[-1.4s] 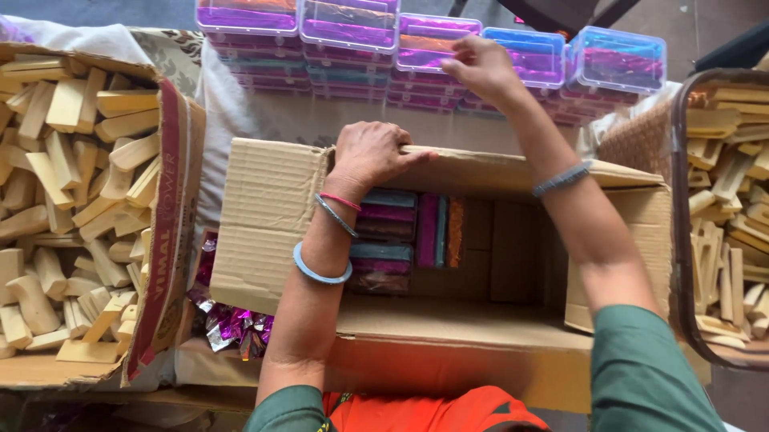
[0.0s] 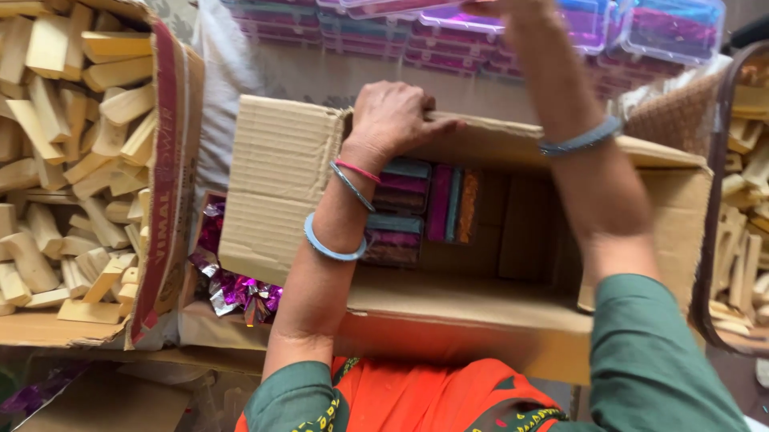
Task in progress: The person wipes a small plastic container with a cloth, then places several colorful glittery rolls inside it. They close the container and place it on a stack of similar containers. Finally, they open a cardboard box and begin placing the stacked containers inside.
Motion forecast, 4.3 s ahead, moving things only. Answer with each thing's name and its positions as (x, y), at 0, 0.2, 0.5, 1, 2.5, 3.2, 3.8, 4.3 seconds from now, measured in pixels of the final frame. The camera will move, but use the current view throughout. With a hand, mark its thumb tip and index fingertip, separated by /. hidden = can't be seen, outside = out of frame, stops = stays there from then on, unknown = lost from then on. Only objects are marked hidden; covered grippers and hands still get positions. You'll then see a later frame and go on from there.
clear plastic container with purple and brown rolls: hidden hidden (534, 242) (526, 248) (546, 208) (535, 201) stops
clear plastic container with magenta, blue and orange rolls: (452, 205) (452, 205) (452, 205) (452, 205) (452, 205) (452, 205) (452, 205) (479, 215)
left hand: (463, 126)/(421, 120) (465, 123)/(423, 120) (472, 127)/(430, 118) (474, 130)/(432, 115) (479, 123)/(438, 111) stops

